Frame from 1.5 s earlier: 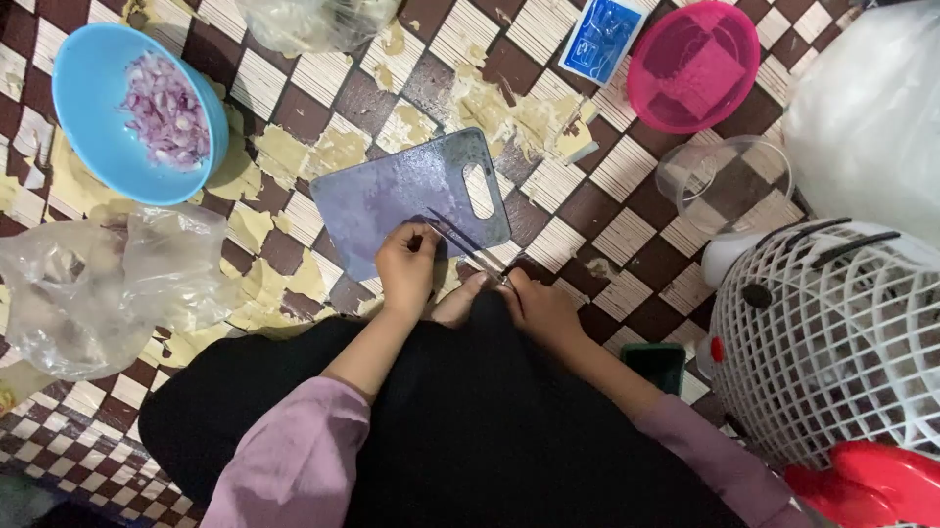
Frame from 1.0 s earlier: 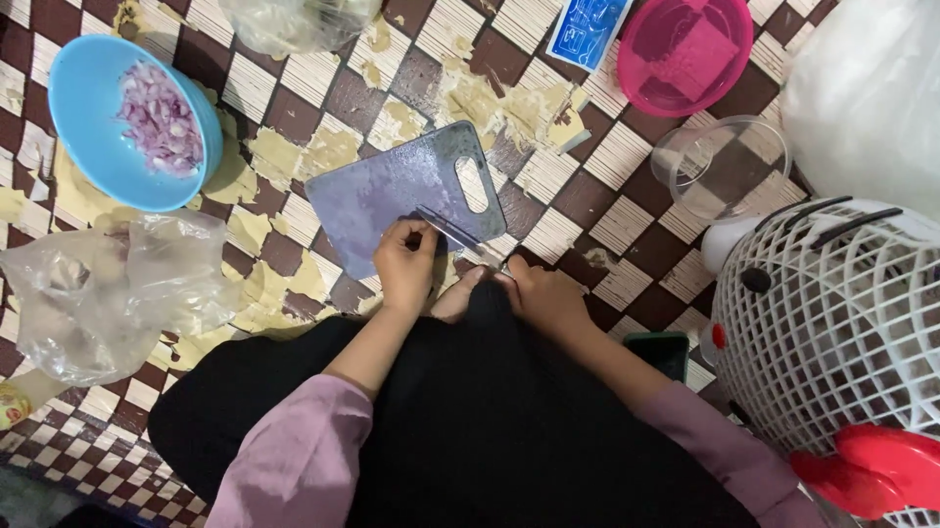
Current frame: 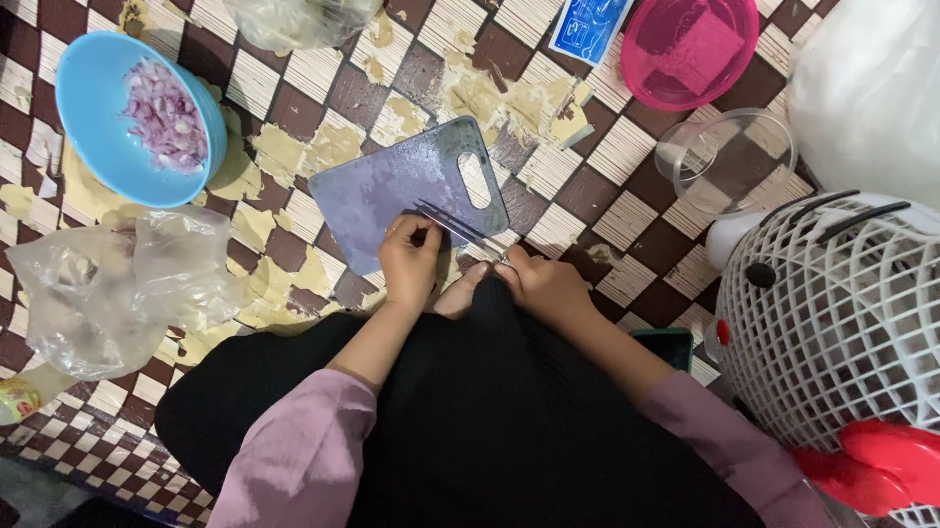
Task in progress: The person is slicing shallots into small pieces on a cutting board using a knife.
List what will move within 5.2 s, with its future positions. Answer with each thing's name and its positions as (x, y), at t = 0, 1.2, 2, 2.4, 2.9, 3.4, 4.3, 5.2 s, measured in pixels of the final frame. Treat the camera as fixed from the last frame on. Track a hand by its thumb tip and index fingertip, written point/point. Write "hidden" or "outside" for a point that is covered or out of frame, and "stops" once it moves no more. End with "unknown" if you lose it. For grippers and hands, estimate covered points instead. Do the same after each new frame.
kitchen knife: (467, 236) (449, 225) (448, 225) (448, 226) stops
right hand: (501, 271)/(517, 260) (484, 258)/(501, 249) (480, 260)/(498, 249) (478, 259)/(496, 250) (479, 256)/(493, 245) stops

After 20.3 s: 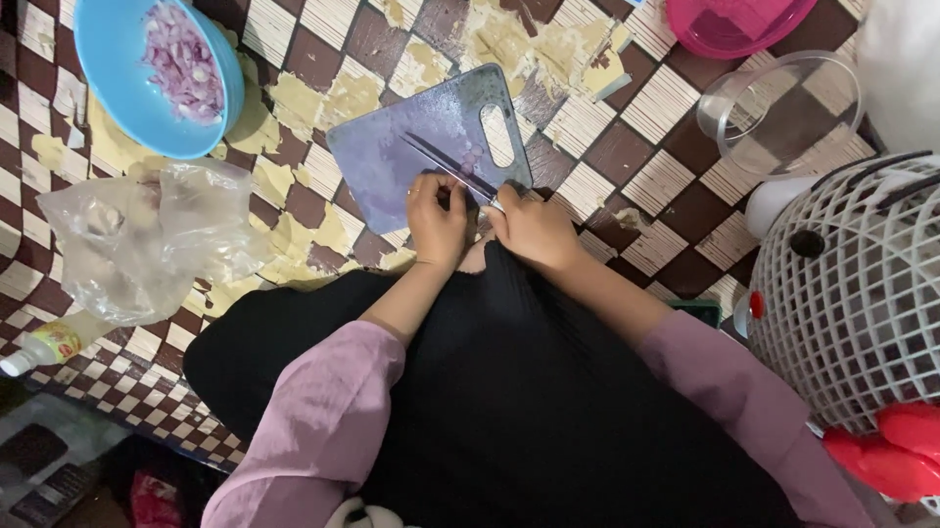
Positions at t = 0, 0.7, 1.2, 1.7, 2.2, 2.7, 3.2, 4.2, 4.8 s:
kitchen knife: (461, 179) (458, 197) (521, 145) (481, 114) (105, 175) (241, 126) (202, 131) (232, 153) (126, 63)
purple-grey cutting board: (429, 147) (429, 147) (428, 156) (422, 165) (75, 305) (49, 361) (37, 382) outside (54, 399)
left hand: (462, 187)/(455, 189) (452, 197)/(453, 187) (357, 205)/(342, 194) (380, 216)/(377, 197) (227, 299)/(219, 292) (239, 306)/(234, 307) (250, 293)/(247, 288) (223, 316)/(225, 319) (358, 219)/(354, 205)
right hand: (492, 214)/(511, 206) (491, 231)/(513, 216) (519, 187)/(533, 205) (508, 159)/(536, 197) (208, 237)/(243, 201) (277, 154)/(309, 150) (250, 145)/(281, 182) (268, 186)/(312, 179) (182, 127)/(244, 100)

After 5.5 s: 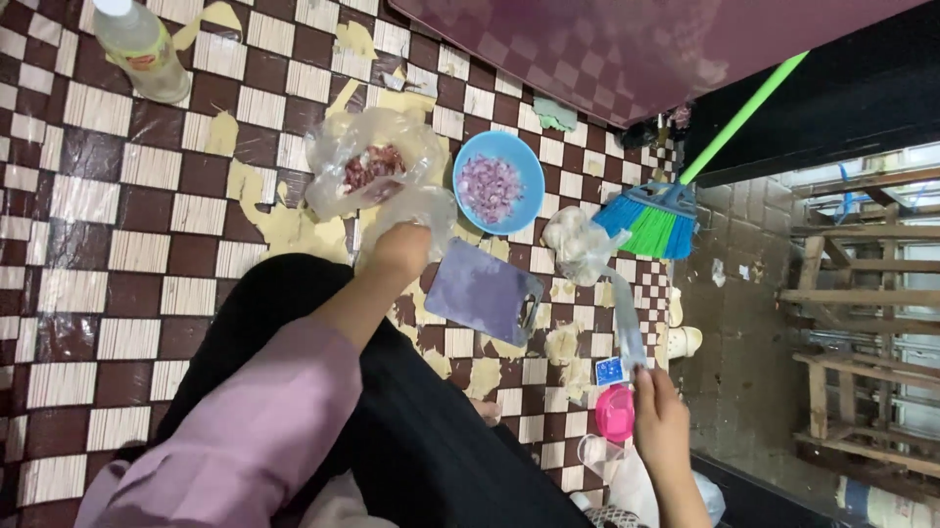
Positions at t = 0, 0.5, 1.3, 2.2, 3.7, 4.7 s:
kitchen knife: (629, 326) (632, 375) (622, 365) (596, 371) (512, 358) (488, 351)
peeled shallot: hidden hidden hidden (480, 282) (503, 310) (499, 317)
small clear plastic bag of shallots: (411, 220) (431, 230) (414, 219) (413, 243) stops
left hand: (414, 247)/(417, 243) (424, 241)/(426, 241) (414, 217)/(410, 207) (482, 295)/(484, 280) (499, 316)/(503, 304) (499, 320)/(499, 321)
right hand: (642, 380)/(633, 381) (644, 428)/(636, 427) (635, 418)/(625, 424) (611, 419)/(605, 427) (521, 401)/(516, 399) (494, 396)/(501, 393)

